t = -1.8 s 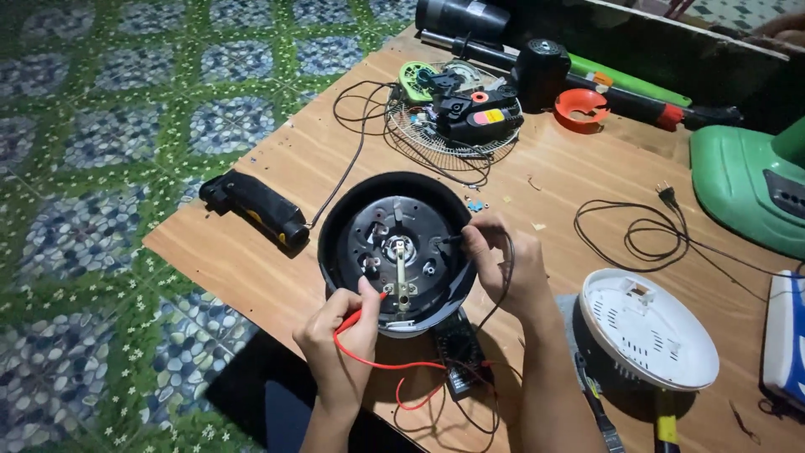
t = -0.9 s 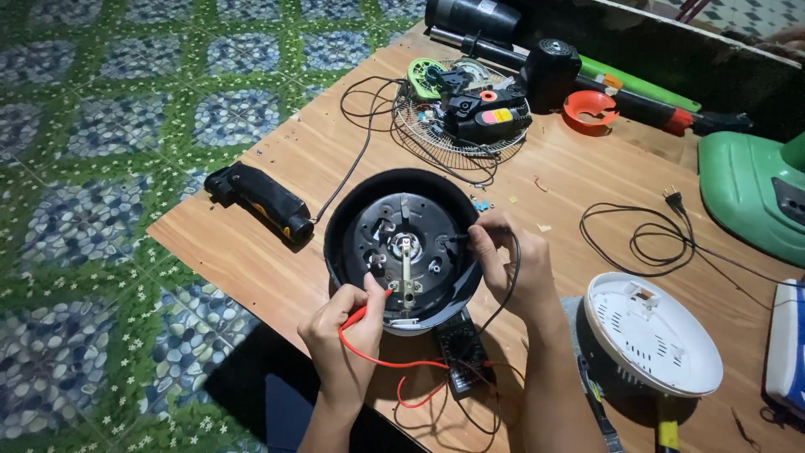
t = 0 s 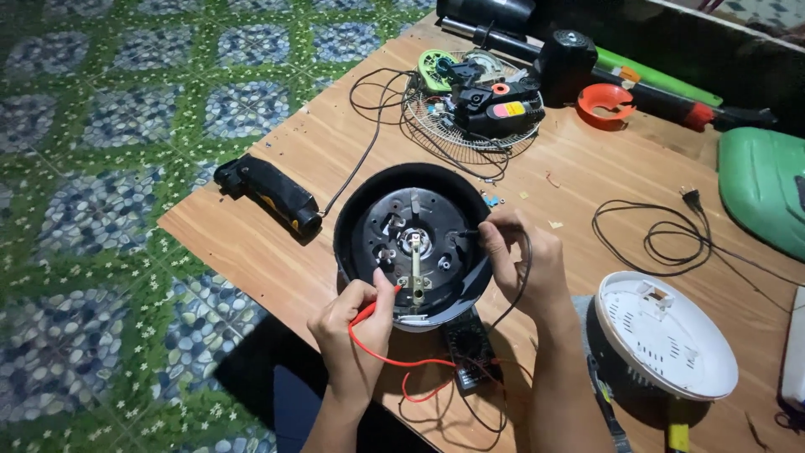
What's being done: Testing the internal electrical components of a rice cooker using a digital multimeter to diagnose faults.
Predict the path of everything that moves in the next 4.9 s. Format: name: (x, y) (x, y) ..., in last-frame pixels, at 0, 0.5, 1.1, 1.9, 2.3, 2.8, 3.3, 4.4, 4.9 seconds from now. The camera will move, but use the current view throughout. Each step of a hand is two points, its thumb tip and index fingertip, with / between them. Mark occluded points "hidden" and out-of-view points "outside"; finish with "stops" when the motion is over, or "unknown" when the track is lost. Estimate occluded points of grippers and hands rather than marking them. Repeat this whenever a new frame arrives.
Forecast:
left hand: (380, 274)/(373, 315) (379, 275)/(372, 314) (380, 274)/(376, 313) (385, 272)/(377, 307) (385, 268)/(379, 305) (384, 267)/(380, 308) (386, 264)/(382, 302) stops

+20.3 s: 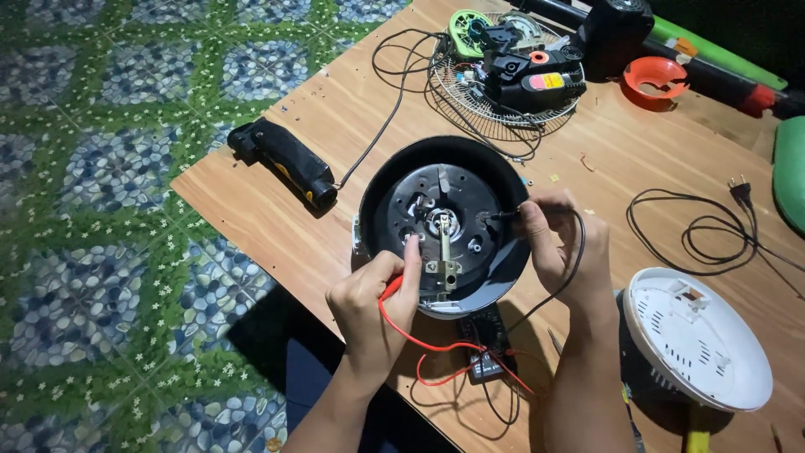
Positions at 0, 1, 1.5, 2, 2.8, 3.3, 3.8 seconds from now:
left hand: (416, 241)/(397, 291) (414, 241)/(396, 288) (416, 243)/(398, 290) (414, 245)/(410, 285) (413, 243)/(411, 284) (415, 243)/(412, 283) (418, 241)/(402, 286)

